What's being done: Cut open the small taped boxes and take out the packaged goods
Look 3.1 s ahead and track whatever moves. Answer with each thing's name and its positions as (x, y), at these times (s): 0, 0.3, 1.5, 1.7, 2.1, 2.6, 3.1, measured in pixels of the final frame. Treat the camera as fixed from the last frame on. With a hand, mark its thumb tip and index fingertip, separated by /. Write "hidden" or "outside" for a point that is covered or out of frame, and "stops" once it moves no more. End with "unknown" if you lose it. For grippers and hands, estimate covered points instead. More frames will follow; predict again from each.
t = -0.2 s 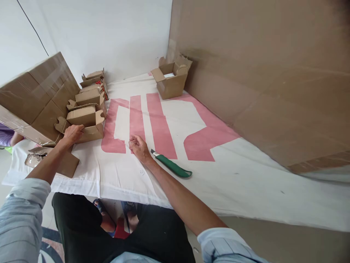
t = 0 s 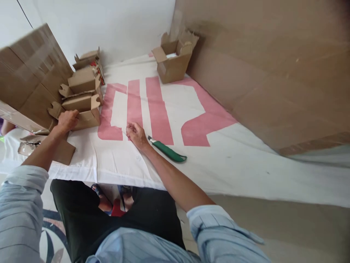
small scrap of tape: (137, 159) (137, 159) (134, 155) (134, 154) (123, 143) stops
left hand: (77, 122)/(78, 119) (78, 124)/(77, 113) (135, 156)/(136, 158) (135, 153)/(136, 155) (122, 142)/(123, 145) (122, 141)/(124, 145) (122, 146)/(120, 140)
right hand: (126, 129)/(126, 125) (127, 128)/(127, 126) (125, 127)/(127, 128) (124, 128)/(125, 129) (122, 141)/(122, 142) stops

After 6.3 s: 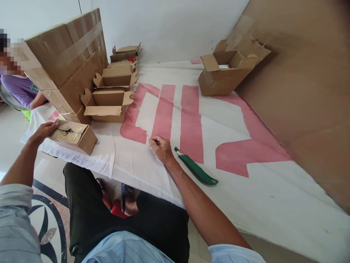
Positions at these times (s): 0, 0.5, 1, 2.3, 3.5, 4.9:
small taped box with torn top: (74, 137) (103, 151) (115, 156) (110, 147) (111, 148) (122, 152)
left hand: (62, 122)/(59, 127) (88, 139)/(85, 140) (92, 150)/(92, 144) (87, 149)/(83, 143) (91, 147)/(90, 137) (115, 139)/(114, 141)
right hand: (148, 140)/(151, 144) (149, 140)/(151, 144) (149, 141)/(151, 145) (140, 153)/(135, 149) (144, 154)/(142, 155) (149, 145)/(149, 145)

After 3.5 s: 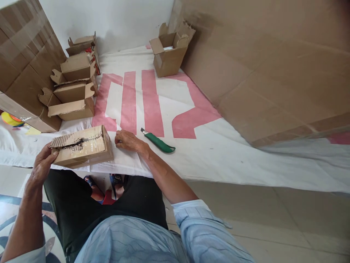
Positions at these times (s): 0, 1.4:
left hand: (60, 151)/(59, 142) (77, 138)/(78, 139)
right hand: (117, 144)/(116, 146) (113, 135)/(116, 135)

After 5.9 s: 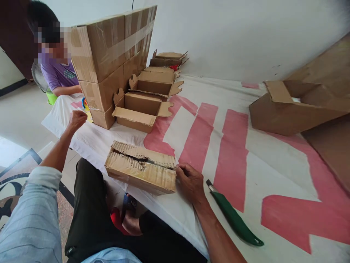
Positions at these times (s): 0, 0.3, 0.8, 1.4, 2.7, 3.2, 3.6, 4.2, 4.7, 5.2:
green utility knife: (234, 218) (234, 218) (234, 218) hidden (169, 162) (176, 161) (254, 176) (183, 168) (190, 166) (219, 195)
left hand: (90, 118)/(89, 118) (110, 150)/(110, 149) (116, 163)/(122, 152) (120, 168)/(121, 152) (118, 169)/(122, 154) (115, 168)/(122, 153) (117, 167)/(122, 150) (119, 170)/(123, 148) (119, 170)/(124, 146) (119, 168)/(121, 140)
right hand: (175, 166)/(175, 171) (174, 166)/(174, 170) (174, 166)/(173, 170) (193, 177)/(195, 175) (167, 164)/(166, 168) (174, 161)/(186, 167) (244, 177)/(238, 178) (181, 168)/(174, 169) (186, 167)/(195, 173) (218, 199)/(213, 193)

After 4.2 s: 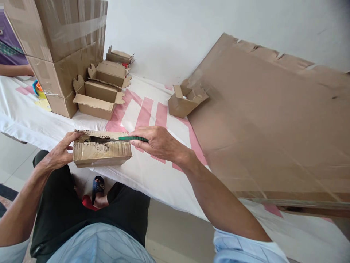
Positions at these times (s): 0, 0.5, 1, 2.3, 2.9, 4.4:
small taped box with torn top: (102, 148) (102, 148) (104, 146) (103, 149) (107, 150) (111, 152)
green utility knife: (132, 139) (137, 139) (154, 159) (160, 166) stops
green and clear snack bag: hidden hidden (106, 146) (106, 146) (106, 146) (112, 151)
left hand: (85, 153)/(87, 135) (85, 153)/(88, 132) (85, 150)/(84, 127) (87, 158)/(85, 127) (92, 161)/(90, 128) (97, 164)/(94, 127)
right hand: (131, 139)/(127, 142) (135, 140)/(140, 143) (154, 161)/(152, 159) (122, 148)/(128, 131) (124, 148)/(130, 130) (125, 148)/(122, 149)

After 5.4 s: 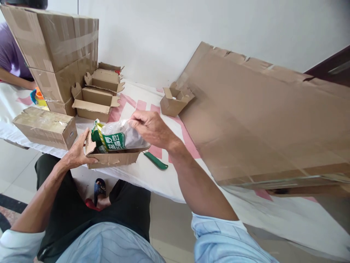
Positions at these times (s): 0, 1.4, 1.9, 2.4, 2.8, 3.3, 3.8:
small taped box with torn top: (112, 153) (118, 244) stops
green and clear snack bag: (118, 137) (174, 248) (164, 222) (151, 196) (128, 183) (126, 187) (126, 191)
left hand: (99, 161)/(91, 126) (145, 156)/(128, 159) (127, 170)/(125, 149) (125, 184)/(118, 153) (115, 185)/(107, 156) (115, 186)/(107, 160) (115, 189)/(108, 167)
right hand: (130, 122)/(134, 129) (169, 207)/(149, 164) (148, 194)/(144, 174) (133, 182)/(133, 162) (119, 180)/(122, 158) (118, 190)/(121, 162) (117, 191)/(123, 172)

